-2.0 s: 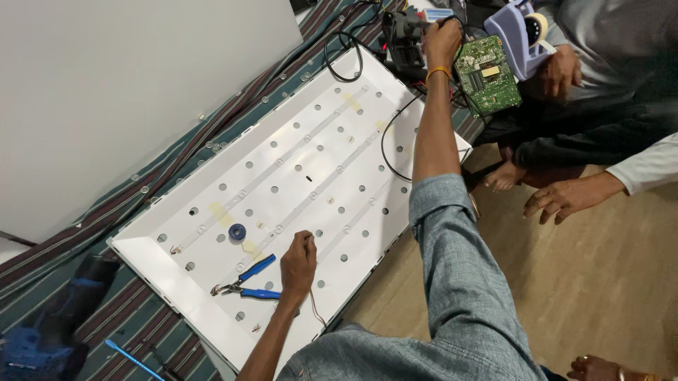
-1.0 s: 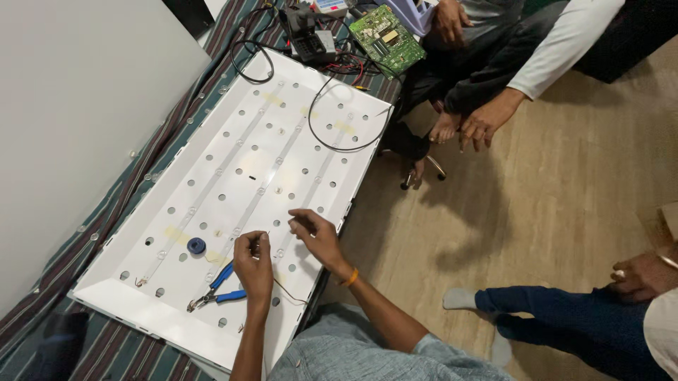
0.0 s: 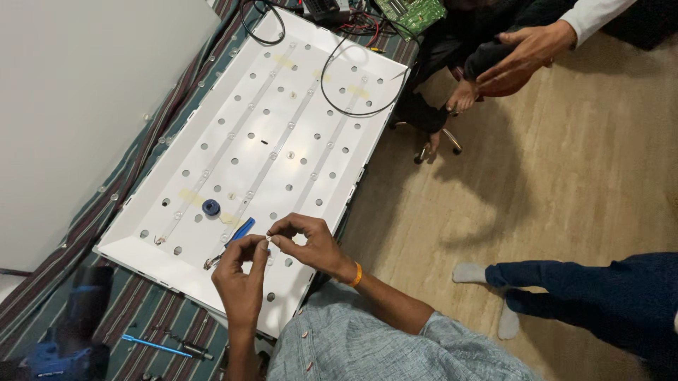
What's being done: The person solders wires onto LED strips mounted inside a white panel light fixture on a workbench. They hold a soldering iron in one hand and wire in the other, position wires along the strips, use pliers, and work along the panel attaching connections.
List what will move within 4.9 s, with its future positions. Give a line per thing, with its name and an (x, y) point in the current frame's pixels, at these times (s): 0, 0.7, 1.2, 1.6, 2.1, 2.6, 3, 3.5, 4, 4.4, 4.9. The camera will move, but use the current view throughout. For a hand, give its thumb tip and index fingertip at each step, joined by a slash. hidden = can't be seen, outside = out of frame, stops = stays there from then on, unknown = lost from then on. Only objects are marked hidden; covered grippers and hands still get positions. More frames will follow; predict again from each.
thin red wire: (271, 240) (263, 252) (265, 252) (263, 253) (262, 254) (257, 255) (255, 255) (254, 255) (252, 256) (252, 257) (264, 248)
left hand: (263, 244)/(261, 239) (252, 250)/(252, 252) (255, 249)/(256, 251) (254, 251)/(253, 253) (249, 255)/(249, 258) (247, 256)/(247, 259) (246, 257)/(244, 260) (245, 258)/(244, 261) (244, 257)/(244, 261) (242, 260)/(241, 263) (230, 260)/(231, 263)
right hand: (275, 241)/(272, 233) (266, 252)/(265, 243) (269, 251)/(267, 242) (267, 253)/(265, 245) (265, 256)/(263, 247) (262, 257)/(261, 249) (258, 259)/(259, 249) (258, 259)/(257, 251) (258, 259)/(257, 251) (257, 261)/(256, 254) (264, 251)/(263, 243)

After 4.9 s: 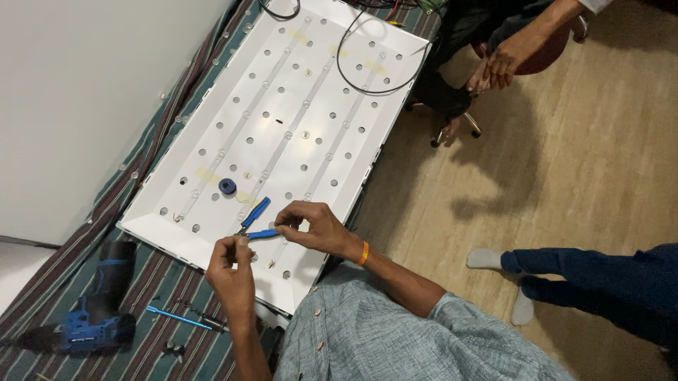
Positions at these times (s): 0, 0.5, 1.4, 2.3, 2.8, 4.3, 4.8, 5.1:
thin red wire: (280, 228) (274, 231) (280, 231) (297, 220) (301, 220) (299, 221) (307, 218) (315, 206)
left hand: (246, 239)/(247, 241) (271, 237)/(264, 232) (259, 235)/(257, 238) outside/(154, 372) outside outside (223, 220)/(216, 220) (252, 231)/(245, 232)
right hand: (279, 231)/(278, 223) (278, 237)/(275, 229) (275, 241)/(275, 233) (285, 223)/(287, 219) (290, 222)/(294, 219) (289, 224)/(291, 220) (295, 217)/(297, 213) (304, 207)/(306, 204)

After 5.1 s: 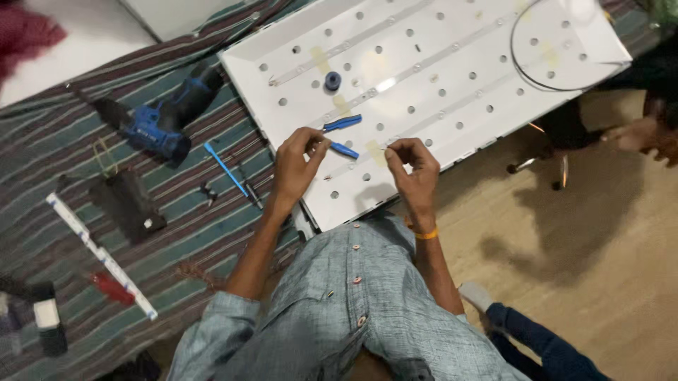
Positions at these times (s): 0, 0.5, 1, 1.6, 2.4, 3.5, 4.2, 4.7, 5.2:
thin red wire: (398, 157) (389, 146) (377, 151) (357, 125) (297, 99) (276, 100) stops
left hand: (327, 142)/(321, 138) (272, 87)/(271, 80) (279, 83)/(276, 78) (276, 89)/(277, 80) (267, 92)/(263, 98) unknown
right hand: (388, 151)/(392, 149) (379, 145)/(383, 144) (367, 147)/(372, 146) (356, 125)/(353, 125) (292, 97)/(294, 94) (272, 100)/(275, 99) (270, 98)/(273, 91) stops

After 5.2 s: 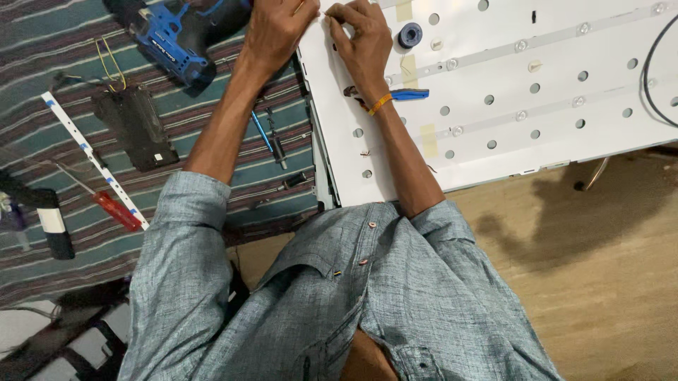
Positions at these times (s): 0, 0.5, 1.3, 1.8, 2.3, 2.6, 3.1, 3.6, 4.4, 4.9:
thin red wire: (333, 21) (336, 23) (360, 86) (364, 87) (365, 89) (365, 87) (364, 87) (365, 87) (362, 86) (359, 88)
left hand: (315, 11)/(317, 2) (312, 17)/(319, 1) (307, 11)/(306, 4) (291, 12)/outside (307, 8)/(309, 1) (305, 10)/outside (300, 13)/(303, 4) (306, 11)/(309, 2) (296, 17)/outside (299, 13)/(303, 2)
right hand: (332, 19)/(333, 13) (329, 18)/(331, 12) (318, 15)/(318, 6) stops

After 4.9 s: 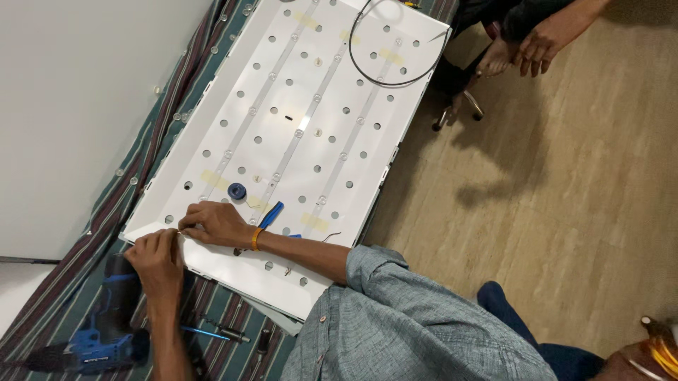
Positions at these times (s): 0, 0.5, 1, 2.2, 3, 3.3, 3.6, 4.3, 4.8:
left hand: (177, 239)/(175, 231) (175, 235)/(171, 231) (172, 241)/(171, 232) (175, 242)/(173, 233) (177, 241)/(174, 231) (177, 238)/(174, 232) (178, 229)/(175, 230) (161, 220)/(159, 225) (184, 230)/(182, 221)

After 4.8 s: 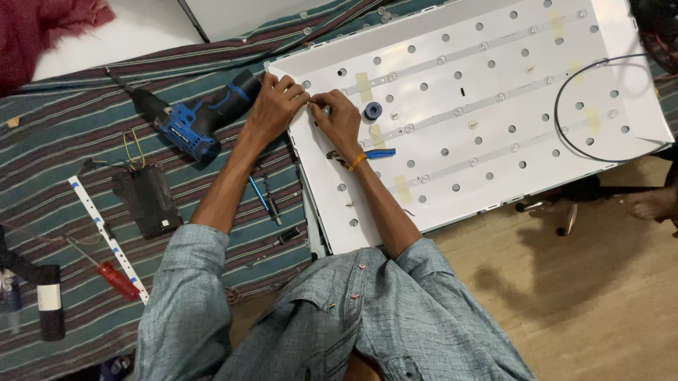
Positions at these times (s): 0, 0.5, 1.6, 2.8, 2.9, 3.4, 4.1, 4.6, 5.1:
thin red wire: (357, 159) (358, 160) (346, 155) (341, 155) (340, 154) (339, 160) (338, 160) (344, 162) (356, 163)
left hand: (302, 105)/(308, 97) (309, 98)/(304, 97) (296, 101)/(297, 95) (295, 101)/(291, 95) (294, 101)/(290, 95) (291, 102)/(281, 101) (293, 94)/(284, 96) (303, 95)/(297, 94) (313, 96)/(309, 98)
right hand: (312, 105)/(313, 100) (312, 105)/(313, 100) (303, 108)/(303, 100) (300, 94)/(301, 90) (299, 96)/(300, 93) (300, 105)/(303, 101) (304, 105)/(306, 102) (308, 103)/(310, 98) (316, 100)/(318, 98)

